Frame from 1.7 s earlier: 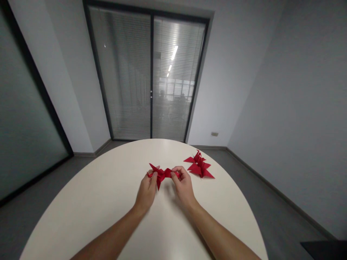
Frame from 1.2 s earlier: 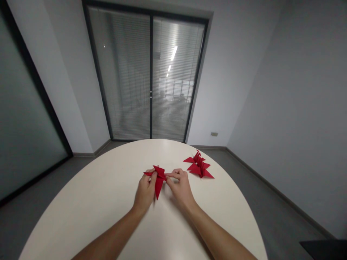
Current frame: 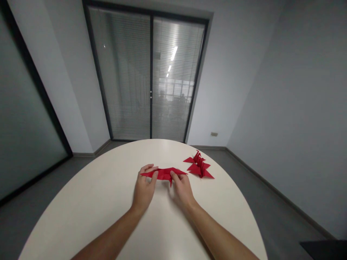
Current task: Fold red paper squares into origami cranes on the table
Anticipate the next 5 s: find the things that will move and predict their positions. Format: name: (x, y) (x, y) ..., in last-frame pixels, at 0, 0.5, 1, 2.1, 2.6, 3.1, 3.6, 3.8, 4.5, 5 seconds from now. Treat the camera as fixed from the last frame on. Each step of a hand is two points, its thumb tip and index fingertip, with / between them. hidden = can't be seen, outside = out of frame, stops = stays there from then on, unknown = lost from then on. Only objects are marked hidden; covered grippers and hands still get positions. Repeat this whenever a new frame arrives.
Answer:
red origami crane paper: (164, 174) (166, 173) (168, 184) (162, 182) (164, 180) (164, 181) (164, 181) (163, 180) (165, 180) (166, 177)
left hand: (156, 171)/(157, 168) (161, 175)/(157, 172) (164, 177)/(162, 173) (162, 175)/(158, 177) (162, 177)/(163, 174) (162, 177)/(162, 174) (158, 175)/(157, 171) (157, 174)/(156, 171) (157, 174)/(152, 167) (159, 180)/(159, 172)
right hand: (170, 170)/(165, 172) (170, 173)/(170, 171) (172, 174)/(171, 173) (162, 185)/(163, 180) (166, 177)/(166, 177) (163, 180)/(164, 177) (165, 179)/(169, 172) (169, 174)/(167, 176) (174, 169)/(174, 175) (172, 170)/(170, 169)

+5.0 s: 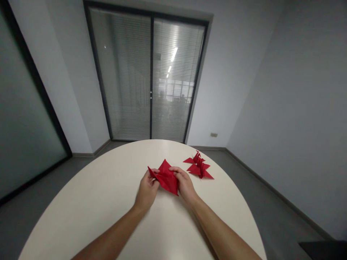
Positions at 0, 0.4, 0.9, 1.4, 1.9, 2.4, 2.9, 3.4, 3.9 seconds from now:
red origami crane paper: (165, 178) (167, 178) (166, 179) (168, 172) (172, 172) (168, 170) (165, 174) (168, 189) (169, 191)
left hand: (159, 180)/(159, 173) (161, 182)/(158, 176) (159, 179)/(158, 178) (156, 180)/(154, 176) (162, 180)/(161, 173) (157, 175)/(160, 175) (156, 172)/(162, 171) (167, 196)/(170, 191) (165, 192)/(170, 178)
right hand: (172, 171)/(170, 170) (170, 174)/(171, 164) (170, 172)/(168, 175) (174, 172)/(171, 169) (179, 176)/(171, 163) (176, 171)/(175, 169) (166, 178)/(166, 172) (172, 176)/(164, 173) (173, 183)/(167, 166)

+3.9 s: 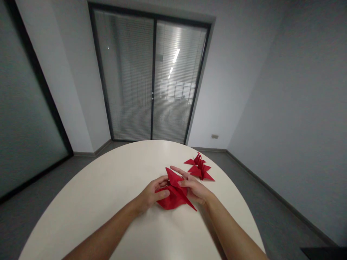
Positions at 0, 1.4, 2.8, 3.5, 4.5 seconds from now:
red origami crane paper: (175, 192) (167, 179) (168, 174) (169, 178) (170, 186)
left hand: (171, 193)/(175, 180) (168, 183)/(167, 183) (163, 183)/(167, 185) (167, 189)/(168, 190) (174, 204)/(170, 205)
right hand: (178, 185)/(171, 167) (174, 174)/(174, 179) (182, 169)/(179, 167) (183, 169)/(183, 171) (188, 174)/(186, 165)

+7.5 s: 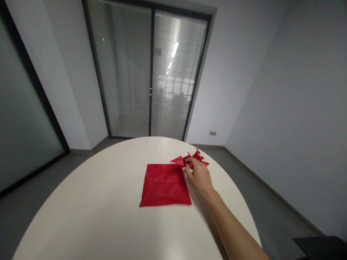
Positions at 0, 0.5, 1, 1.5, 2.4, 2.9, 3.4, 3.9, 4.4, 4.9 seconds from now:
red origami crane paper: (186, 161) (177, 164) (162, 170) (163, 167) (165, 166) stops
right hand: (188, 165)/(185, 163) (184, 166)/(181, 164) (170, 176)/(167, 176) (170, 177)/(166, 176) (172, 169)/(171, 171) (174, 169)/(174, 169) (172, 169)/(172, 171) (177, 169)/(174, 169) (168, 173)/(169, 166) (174, 165)/(178, 167)

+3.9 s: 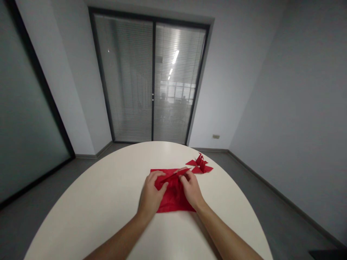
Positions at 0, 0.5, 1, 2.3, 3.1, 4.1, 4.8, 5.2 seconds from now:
red origami crane paper: (171, 177) (170, 176) (169, 175) (172, 186) (166, 183) (167, 182) stops
left hand: (168, 182)/(165, 175) (169, 180)/(166, 177) (169, 179)/(167, 179) (170, 178)/(170, 181) (167, 181)/(164, 182) (165, 178)/(162, 181) (167, 179)/(163, 182) (163, 177)/(161, 179)
right hand: (180, 176)/(177, 176) (171, 180)/(172, 172) (177, 172)/(181, 174) (173, 182)/(172, 180) (170, 180)/(172, 173) (171, 177)/(172, 177) (172, 177)/(172, 178) (178, 173)/(178, 174)

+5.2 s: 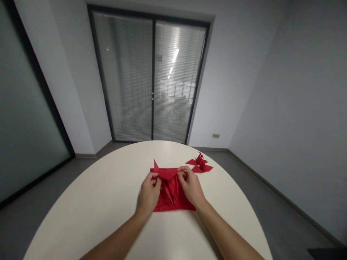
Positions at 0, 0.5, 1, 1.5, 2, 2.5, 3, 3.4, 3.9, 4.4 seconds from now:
red origami crane paper: (168, 180) (169, 178) (168, 178) (168, 177) (167, 177) (171, 177) (170, 178) (170, 177) (174, 170) (177, 167)
left hand: (162, 176)/(161, 178) (162, 178)/(161, 167) (163, 175)/(155, 163) (160, 172)/(156, 167) (165, 178)/(159, 168) (163, 176)/(162, 170) (161, 173)/(161, 174) (159, 174)/(158, 174) (160, 172)/(163, 174) (160, 173)/(158, 168)
right hand: (178, 172)/(177, 173) (182, 174)/(175, 174) (176, 174)/(171, 169) (177, 175)/(172, 175) (168, 176)/(175, 177) (169, 178)/(169, 179) (171, 180)/(168, 177) (175, 171)/(171, 171) (171, 176)/(170, 172) (177, 171)/(173, 168)

